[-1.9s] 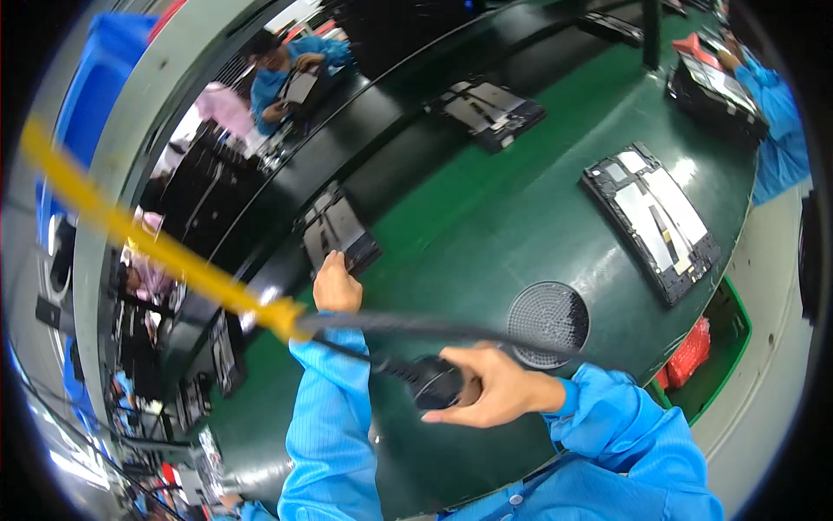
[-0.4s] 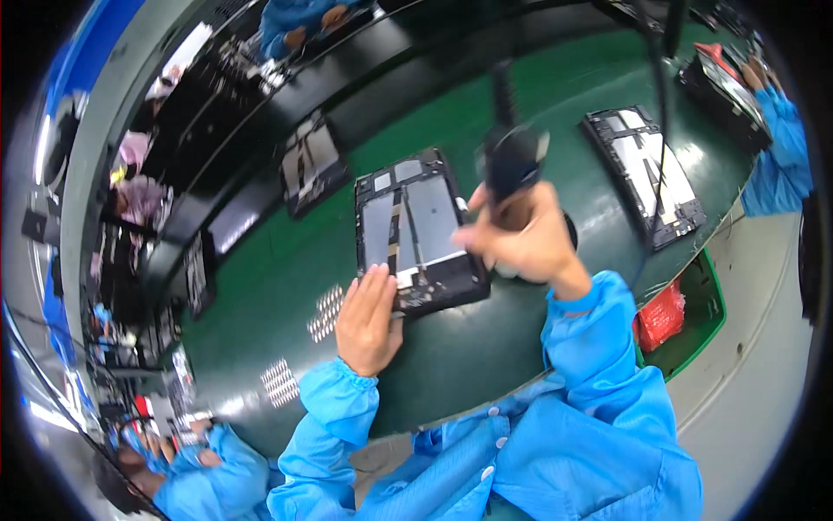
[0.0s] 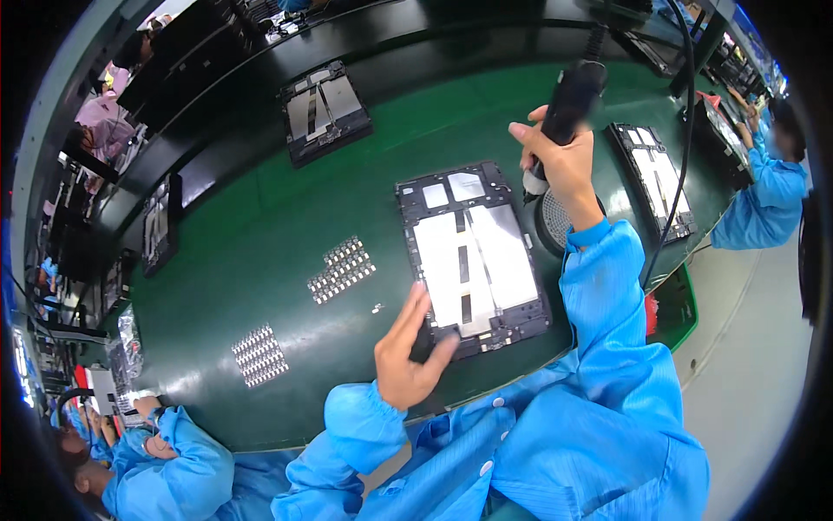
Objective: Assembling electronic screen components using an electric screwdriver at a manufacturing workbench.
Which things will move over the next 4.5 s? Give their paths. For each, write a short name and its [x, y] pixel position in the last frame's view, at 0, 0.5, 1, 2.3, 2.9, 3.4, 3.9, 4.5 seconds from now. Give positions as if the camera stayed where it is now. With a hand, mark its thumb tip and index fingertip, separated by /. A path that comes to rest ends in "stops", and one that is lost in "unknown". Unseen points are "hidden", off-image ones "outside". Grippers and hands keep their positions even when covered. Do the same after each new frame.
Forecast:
black electric screwdriver: [565, 120] [588, 121] [659, 149] [679, 152] [674, 144] [657, 146] [646, 136] [663, 141]
round perforated screw tray: [562, 221] [562, 221] [562, 221] [587, 182] [580, 155] [561, 151] [579, 225] [579, 225]
left hand: [452, 342]/[428, 296] [451, 333]/[440, 293] [505, 296]/[512, 275] [591, 210]/[591, 132] [593, 190]/[584, 119] [581, 176]/[555, 112] [550, 183]/[528, 186] [418, 262]/[391, 224]
right hand: [514, 129]/[529, 123] [537, 118]/[551, 111] [609, 147]/[621, 140] [641, 137]/[653, 136] [637, 133]/[649, 128] [620, 138]/[632, 132] [612, 131]/[623, 122] [616, 142]/[628, 131]

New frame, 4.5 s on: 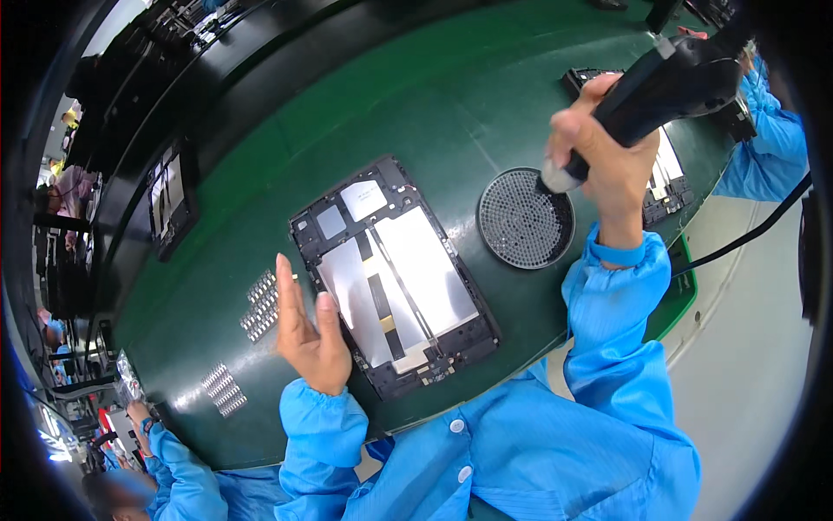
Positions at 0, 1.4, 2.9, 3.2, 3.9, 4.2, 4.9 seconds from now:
black electric screwdriver: [638, 107] [555, 154] [310, 223] [316, 235] [394, 204] [592, 130] [565, 115]
small metal clip: hidden [336, 301] [350, 282] [349, 284] hidden hidden hidden
left hand: [322, 299]/[285, 265] [328, 310]/[323, 301] [355, 285]/[352, 288] [353, 285]/[352, 290] [318, 343]/[311, 332] [314, 336]/[310, 331] [303, 298]/[304, 289]
right hand: [556, 115]/[579, 92] [460, 165]/[493, 104] [270, 296]/[264, 254] [273, 306]/[269, 270] [302, 284]/[289, 183] [512, 143]/[546, 110] [471, 147]/[500, 129]

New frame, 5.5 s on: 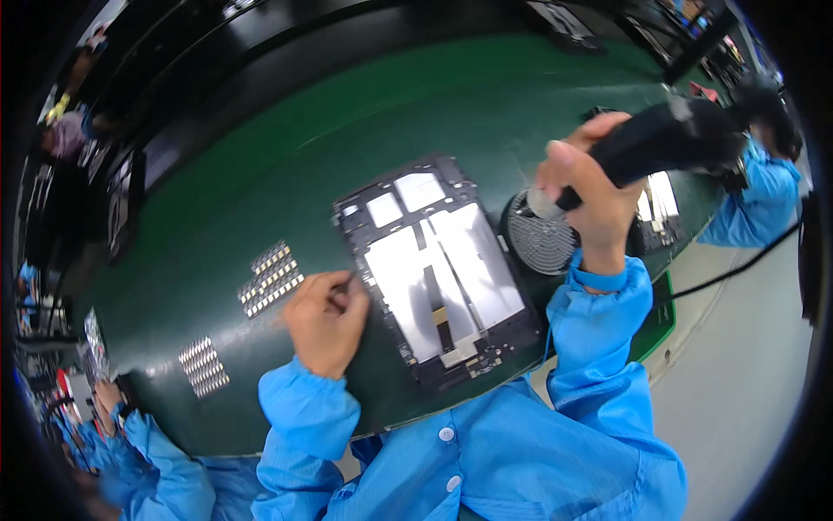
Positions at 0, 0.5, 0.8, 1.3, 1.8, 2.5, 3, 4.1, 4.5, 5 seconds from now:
black electric screwdriver: [638, 150] [469, 144] [435, 142] [407, 146] [406, 152] [398, 152] [585, 122] [522, 298] [570, 288] [541, 246]
tablet screen assembly: [437, 271] [437, 271] [437, 271] [437, 271] [437, 271] [446, 278] [426, 215] [211, 125] stops
tablet screen assembly: [651, 195] [651, 195] [651, 195] [651, 195] [651, 195] [651, 195] [651, 195] [638, 173] [629, 154] [627, 93]
left hand: [352, 287]/[350, 276] [339, 279]/[336, 261] [345, 275]/[345, 263] [342, 282]/[351, 271] [346, 293]/[353, 277] [477, 397]/[478, 372] [431, 324]/[439, 301] [620, 257]/[641, 213] [599, 199]/[619, 179] [612, 73]/[628, 65]
right hand: [553, 147]/[584, 125] [376, 205]/[394, 163] [333, 214]/[355, 171] [321, 219]/[338, 180] [317, 239]/[330, 200] [316, 247]/[321, 212] [444, 161]/[480, 101] [584, 428]/[527, 402] [615, 402]/[571, 376] [580, 365]/[532, 325]

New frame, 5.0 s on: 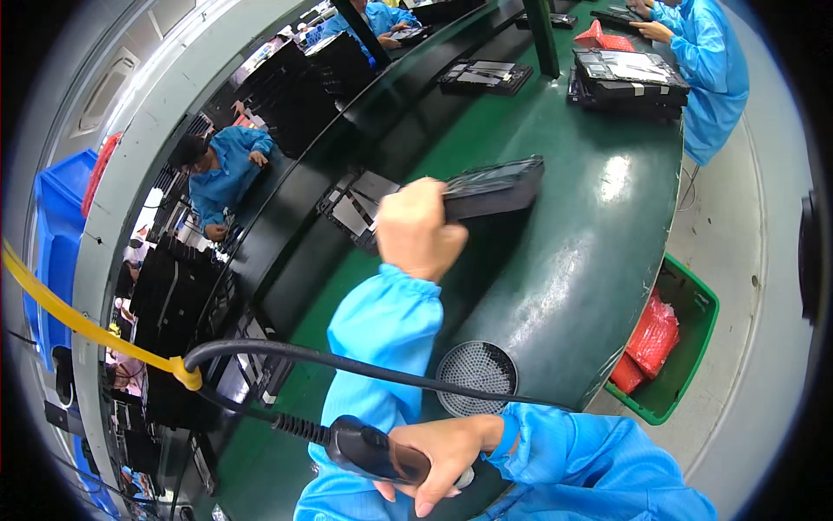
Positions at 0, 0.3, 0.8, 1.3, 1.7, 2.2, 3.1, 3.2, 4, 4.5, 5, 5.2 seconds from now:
black electric screwdriver: [384, 456] [391, 463] [448, 364] [449, 320] [444, 307] [445, 327] [319, 419] [317, 420] [300, 439] [308, 446] [310, 444] [308, 458]
tablet screen assembly: [482, 191] [369, 286] [394, 442] [415, 437] stops
left hand: [438, 213]/[442, 191] [309, 320]/[304, 307] [413, 511]/[397, 492] [463, 501]/[446, 494] [448, 491]/[442, 487] [441, 498]/[437, 497] [362, 456]/[363, 453] [366, 454]/[367, 451] [377, 445]/[369, 442] [377, 444]/[370, 443] [374, 449]/[366, 441] [323, 467]/[311, 466]
right hand: [428, 517]/[397, 496] outside/[401, 505] [423, 464]/[400, 422] [404, 357]/[416, 336] [405, 348]/[415, 327] [412, 350]/[418, 320] [319, 448]/[307, 432] [320, 447]/[306, 431] [308, 462]/[293, 444] [316, 468]/[304, 455] [317, 466]/[302, 445] [318, 471]/[293, 426]

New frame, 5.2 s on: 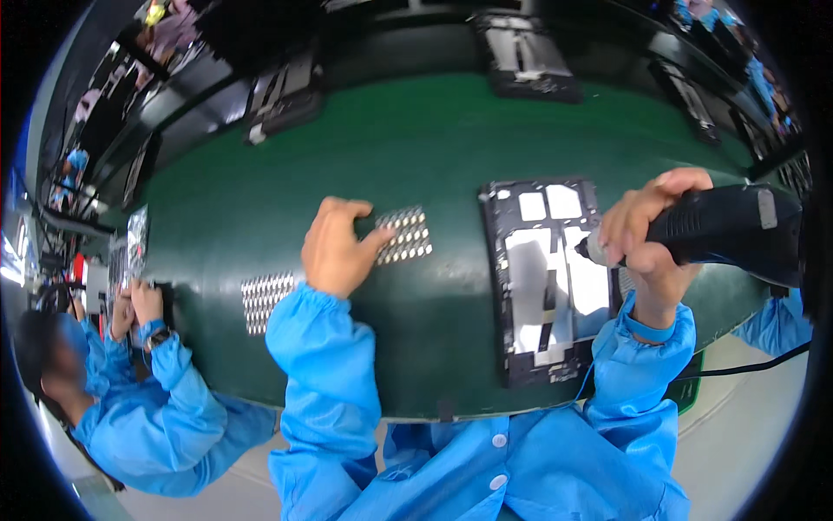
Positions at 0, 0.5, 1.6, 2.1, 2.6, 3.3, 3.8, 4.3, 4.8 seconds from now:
black electric screwdriver: [703, 231] [731, 239] [715, 220] [715, 219] [729, 231] [645, 175] [619, 175] [616, 204] [622, 204]
left hand: [386, 229]/[367, 217] [362, 213]/[356, 205] [378, 239]/[372, 240] [458, 275]/[458, 272] [482, 290]/[487, 285] [459, 256]/[455, 246] [464, 256]/[464, 245] [460, 256]/[462, 245] [450, 265]/[467, 251]
right hand: [612, 244]/[664, 170] [699, 224]/[712, 196] [664, 209]/[678, 203] [663, 209]/[675, 207] [677, 213]/[700, 195] [545, 190]/[573, 160] [517, 198]/[544, 164] [503, 225]/[535, 194] [498, 226]/[535, 197]

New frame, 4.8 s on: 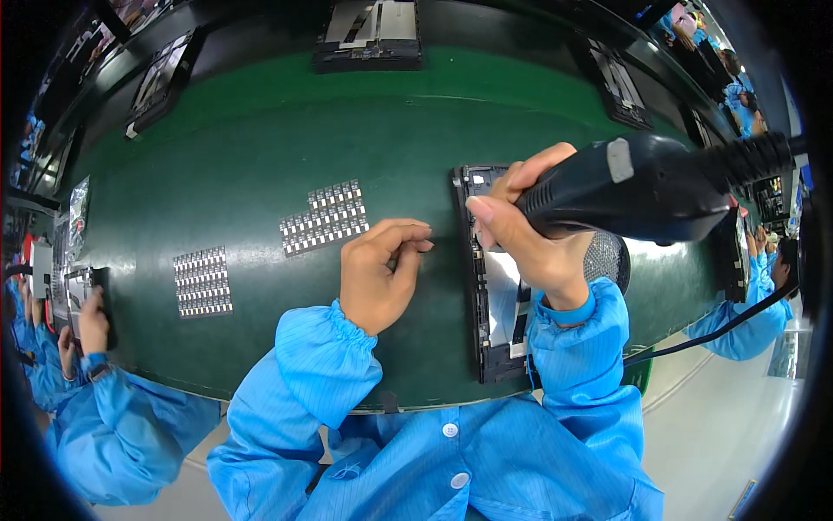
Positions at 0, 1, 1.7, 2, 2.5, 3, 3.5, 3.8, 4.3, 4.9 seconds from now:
black electric screwdriver: [612, 195] [615, 224] [564, 219] [575, 209] [714, 248] [687, 219] [685, 215] [688, 219] [701, 246] [638, 200]
tablet screen assembly: [508, 276] [521, 85] [480, 46] stops
tablet screen assembly: [370, 31] [370, 31] [295, 39] [278, 27] [414, 206] [483, 266] [517, 272] stops
left hand: [407, 246]/[426, 232] [479, 152]/[488, 121] [279, 75]/[300, 55] [267, 36]/[280, 7] [404, 280]/[437, 240] [481, 295]/[477, 224] [508, 311]/[516, 310] [488, 279]/[493, 273] [462, 265]/[458, 256] [480, 244]/[468, 239]
right hand: [474, 206]/[519, 178] [645, 251]/[563, 204] [578, 249]/[548, 229] [596, 243]/[549, 233] [727, 277]/[687, 211] [705, 239]/[661, 193] [702, 231]/[663, 192] [702, 235]/[664, 195] [718, 283]/[681, 202] [543, 206]/[578, 175]

